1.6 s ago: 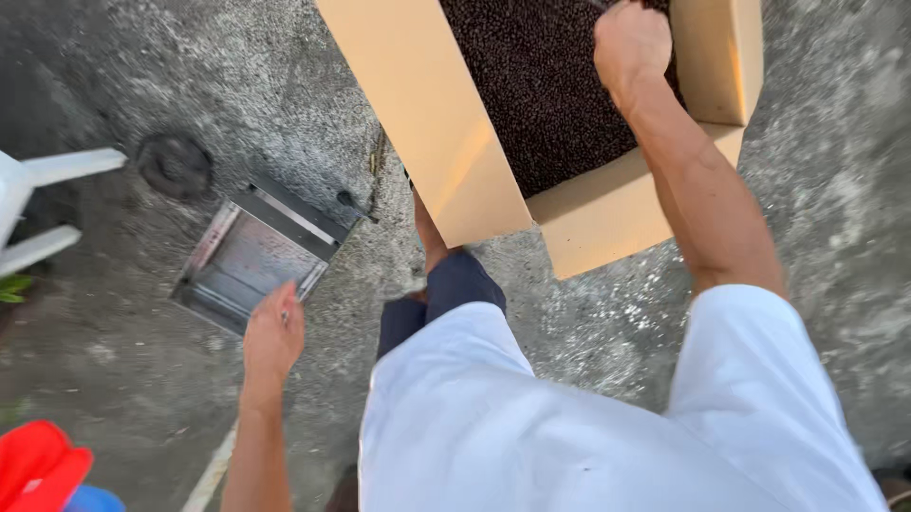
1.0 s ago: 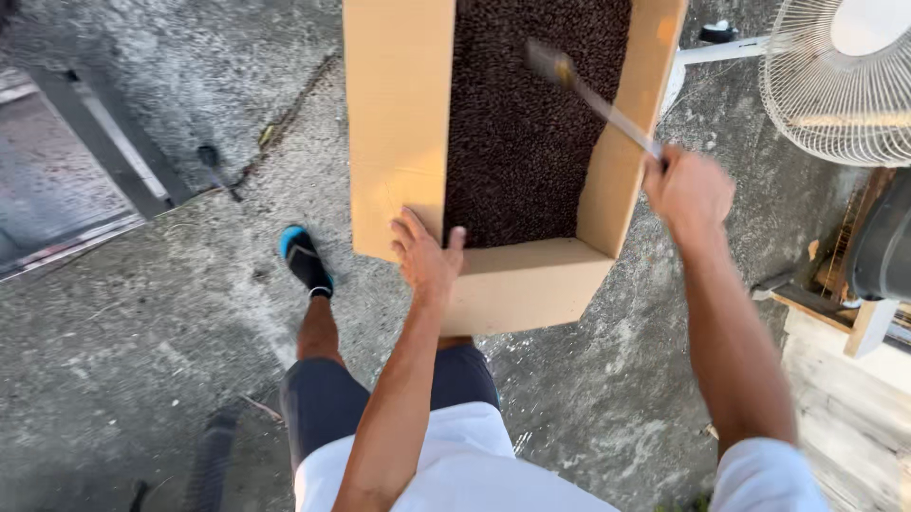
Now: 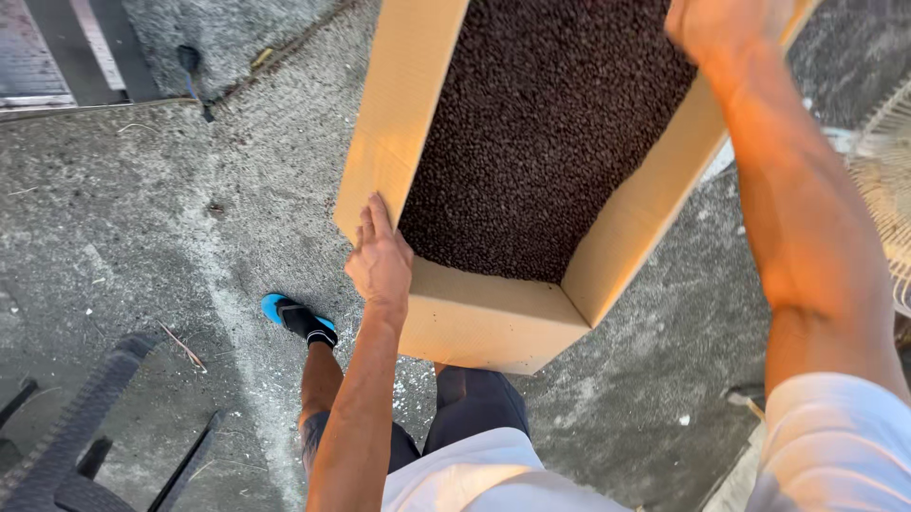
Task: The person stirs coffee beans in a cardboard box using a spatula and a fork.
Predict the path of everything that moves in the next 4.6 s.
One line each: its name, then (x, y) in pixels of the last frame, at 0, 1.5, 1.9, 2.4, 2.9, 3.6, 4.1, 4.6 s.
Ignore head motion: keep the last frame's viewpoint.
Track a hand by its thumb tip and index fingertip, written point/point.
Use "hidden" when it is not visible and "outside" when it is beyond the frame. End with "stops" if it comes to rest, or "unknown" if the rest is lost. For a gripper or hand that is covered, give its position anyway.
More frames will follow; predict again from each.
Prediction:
slotted metal spatula with black handle: hidden hidden (644, 197) (563, 234) (697, 36) (524, 256) (645, 141) (723, 157)

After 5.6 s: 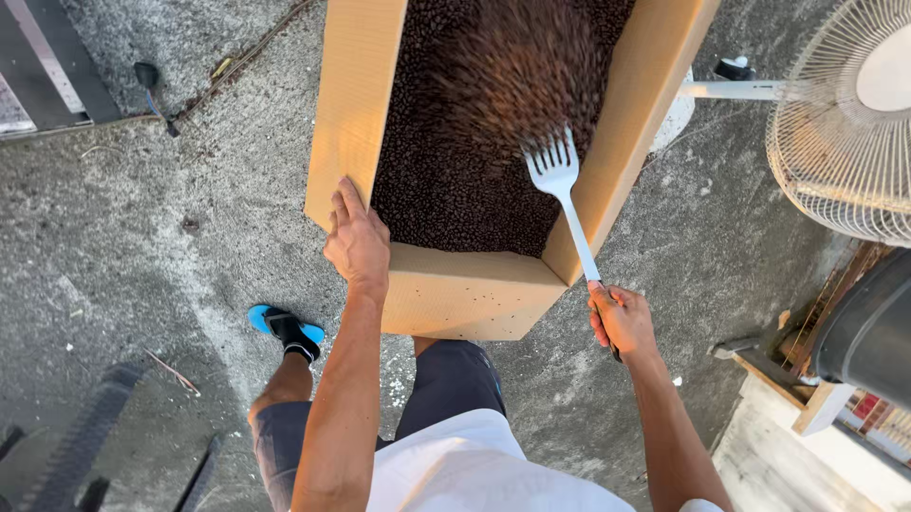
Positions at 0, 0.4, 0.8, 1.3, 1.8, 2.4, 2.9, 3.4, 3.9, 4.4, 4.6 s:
slotted metal spatula with black handle: (575, 230) (536, 145) (625, 62) (530, 159) (485, 210) outside (543, 107) (473, 222) (563, 88) (585, 95) (578, 178)
left hand: (370, 212)/(339, 182) (366, 212)/(335, 181) (372, 217)/(342, 185) (375, 218)/(344, 184) (373, 216)/(342, 184) (369, 218)/(341, 186) (371, 214)/(342, 181) (368, 193)/(333, 178) (366, 191)/(334, 175) (369, 201)/(337, 180) (370, 203)/(337, 182)
right hand: (589, 280)/(592, 308) (543, 183)/(539, 207) (622, 127)/(634, 143) (544, 186)/(561, 192) (498, 218)/(508, 238) (650, 17)/(672, 35) (573, 132)/(592, 132) (494, 238)/(504, 250) (588, 132)/(596, 140) (628, 134)/(653, 115) (627, 224)/(645, 225)

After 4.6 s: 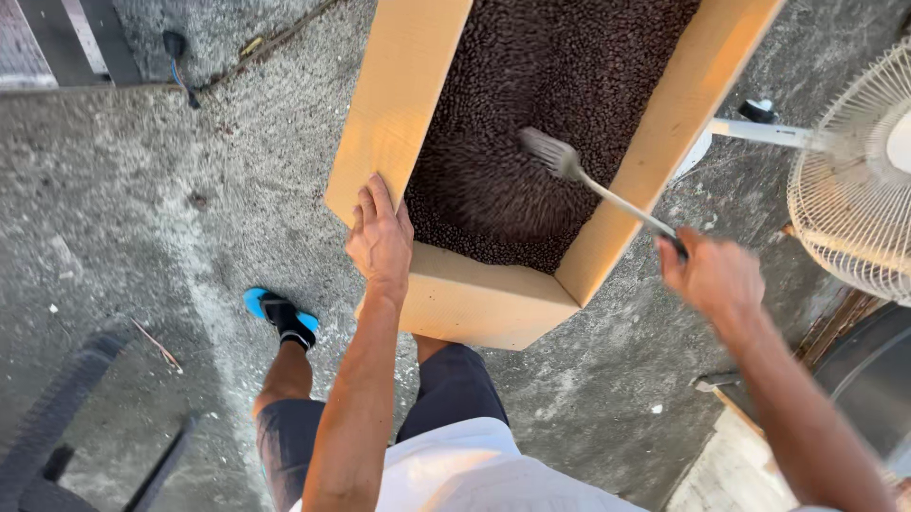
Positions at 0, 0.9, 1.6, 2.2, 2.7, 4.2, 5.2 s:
slotted metal spatula with black handle: (612, 198) (582, 278) (632, 126) (732, 20) (616, 238) (646, 77) (502, 273)
left hand: (399, 200)/(370, 175) (398, 200)/(370, 173) (397, 202)/(368, 176) (395, 204)/(367, 177) (390, 203)/(363, 179) (381, 203)/(354, 177) (383, 203)/(356, 176)
right hand: (658, 249)/(674, 252) (607, 321)/(620, 342) (636, 184)/(652, 199) (741, 74)/(770, 64) (640, 259)/(654, 276) (637, 129)/(646, 147) (520, 284)/(530, 292)

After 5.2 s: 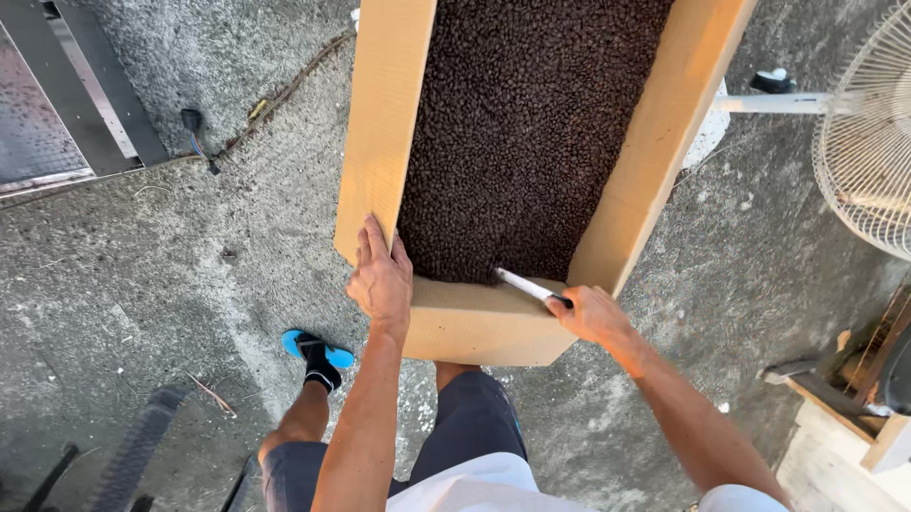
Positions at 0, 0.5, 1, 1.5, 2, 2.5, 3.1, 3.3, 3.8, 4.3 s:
slotted metal spatula with black handle: (524, 284) (538, 192) (535, 195) (533, 198) (504, 242) (661, 55) (584, 217) (567, 305) (592, 228) (584, 218)
right hand: (544, 293)/(556, 299) (560, 218)/(563, 243) (627, 31)/(638, 33) (563, 219)/(584, 222) (514, 250)/(522, 271) (677, 102)/(699, 109) (641, 261)/(664, 273) (596, 323)/(618, 347) (616, 285)/(618, 315) (597, 252)/(598, 278)

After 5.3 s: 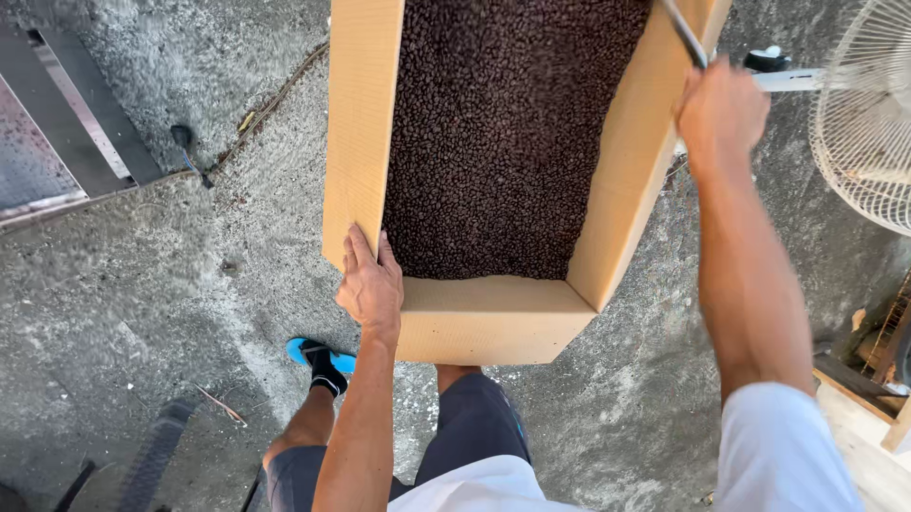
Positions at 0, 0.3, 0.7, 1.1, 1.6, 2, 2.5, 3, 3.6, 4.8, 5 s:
slotted metal spatula with black handle: (683, 31) (622, 68) (555, 207) (521, 253) (561, 232) (570, 219) (532, 215) (551, 214) (546, 207) (535, 146) (549, 190)
right hand: (685, 81)/(706, 93) (660, 104)/(699, 116) (582, 237)/(602, 239) (542, 271)/(550, 280) (592, 284)/(602, 318) (581, 254)/(581, 281) (547, 254)/(549, 277) (565, 269)/(563, 292) (553, 259)/(550, 285) (538, 195)/(533, 219) (556, 241)/(550, 265)

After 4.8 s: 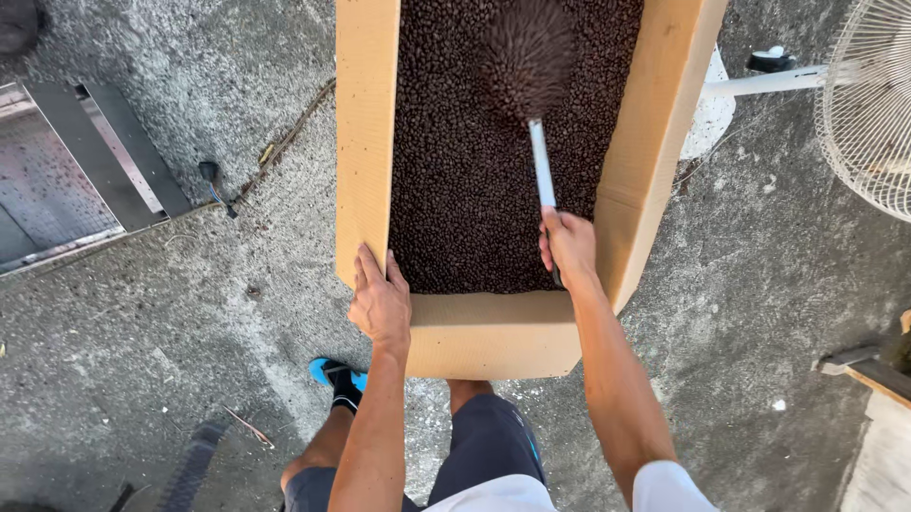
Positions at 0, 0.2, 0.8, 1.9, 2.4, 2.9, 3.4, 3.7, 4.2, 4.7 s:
slotted metal spatula with black handle: (542, 164) (557, 205) (573, 146) (529, 155) (511, 304) (580, 238) (567, 232) (601, 301) (529, 302) (583, 290)
right hand: (547, 210)/(543, 233) (566, 255)/(562, 279) (572, 199)/(569, 224) (561, 175)/(589, 172) (530, 316)/(551, 338) (616, 291)/(626, 321) (585, 269)/(591, 293) (640, 340)/(654, 368) (554, 327)/(566, 352) (598, 320)/(600, 345)

